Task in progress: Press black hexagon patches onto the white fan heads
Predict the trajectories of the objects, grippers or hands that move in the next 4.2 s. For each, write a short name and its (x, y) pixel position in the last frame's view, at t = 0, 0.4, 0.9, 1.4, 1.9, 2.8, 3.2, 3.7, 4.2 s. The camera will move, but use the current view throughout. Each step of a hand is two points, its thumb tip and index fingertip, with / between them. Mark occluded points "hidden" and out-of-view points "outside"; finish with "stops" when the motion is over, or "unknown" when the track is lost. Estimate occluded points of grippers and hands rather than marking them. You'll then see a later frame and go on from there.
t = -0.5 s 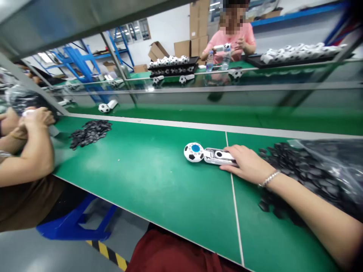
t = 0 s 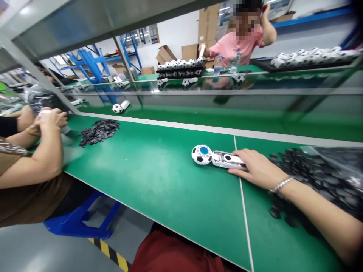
white soccer-ball handheld fan: (217, 158) (216, 157) (219, 132) (237, 108) (253, 109) (330, 119) stops
right hand: (228, 169)/(230, 157) (227, 169)/(230, 156) (229, 143)/(235, 135) (234, 116)/(238, 112) (250, 111)/(260, 104) (341, 133)/(335, 142) (278, 178)/(275, 173) (277, 174)/(271, 168) (272, 176)/(260, 171)

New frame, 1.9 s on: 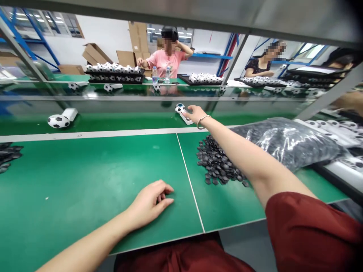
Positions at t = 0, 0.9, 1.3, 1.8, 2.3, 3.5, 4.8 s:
white soccer-ball handheld fan: (184, 113) (215, 117) stops
left hand: (171, 200)/(173, 195) (209, 184)/(207, 178) (207, 182)/(207, 175) (204, 178)/(206, 175) (205, 181)/(207, 178) (208, 183)/(208, 171) (208, 185)/(206, 171)
right hand: (183, 115)/(188, 109) (222, 124)/(221, 129) (206, 159)/(204, 156) (205, 156)/(202, 153) (203, 158)/(197, 157) (206, 157)/(202, 155) (205, 154)/(201, 150)

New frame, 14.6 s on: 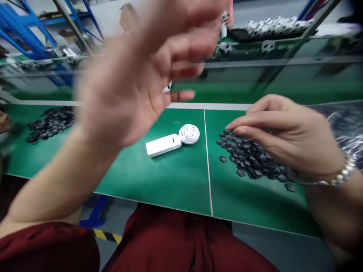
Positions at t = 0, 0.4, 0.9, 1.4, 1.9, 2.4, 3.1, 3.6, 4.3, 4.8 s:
white soccer-ball handheld fan: (175, 141) (178, 140) (180, 141) (181, 141) (182, 142) (183, 141) (185, 141) (185, 141) (184, 142) (183, 135)
black hexagon patch: (228, 131) (209, 136) (210, 135) (203, 138) hidden hidden hidden (197, 144) (197, 148) (192, 144)
left hand: (181, 83)/(198, 72) (186, 145)/(193, 124) (187, 143)/(200, 123) (203, 147)/(204, 123) (204, 150)/(200, 125) (203, 148)/(202, 126) (203, 148)/(201, 126) (201, 148)/(196, 126) (189, 145)/(199, 131) (184, 139)/(199, 128)
right hand: (237, 129)/(229, 127) (214, 136)/(210, 136) (212, 136)/(210, 136) (210, 138)/(203, 140) (200, 144)/(198, 145) (200, 144)/(200, 131) (201, 145)/(198, 128) (200, 145)/(199, 131) (227, 136)/(227, 138) (224, 140)/(221, 143)

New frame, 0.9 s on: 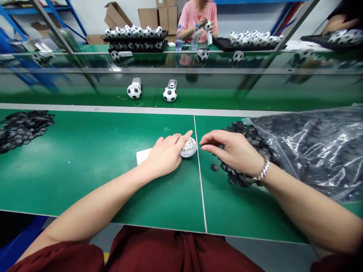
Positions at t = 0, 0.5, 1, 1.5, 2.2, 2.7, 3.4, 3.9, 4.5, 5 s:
white soccer-ball handheld fan: (171, 152) (171, 152) (172, 153) (173, 152) (175, 152) (175, 151) (174, 152) (173, 144) stops
black hexagon patch: (201, 145) (195, 149) hidden hidden hidden (188, 154) (188, 157) (183, 153) stops
black hexagon patch: hidden hidden hidden hidden hidden hidden hidden (208, 146) (197, 157) (195, 156)
left hand: (177, 152)/(191, 132) (195, 157)/(194, 131) (195, 160)/(191, 134) (194, 158)/(192, 134) (194, 158)/(192, 134) (193, 158)/(187, 133) (180, 154)/(190, 139) (175, 149)/(190, 136) (197, 164)/(191, 138) (197, 160)/(191, 139)
right hand: (203, 146)/(201, 147) (201, 149)/(194, 150) (192, 155)/(189, 156) (192, 154)/(191, 140) (192, 155)/(189, 136) (192, 154)/(190, 140) (217, 144)/(217, 145) (215, 147)/(212, 150) (199, 157)/(199, 157) (196, 156)/(197, 155)

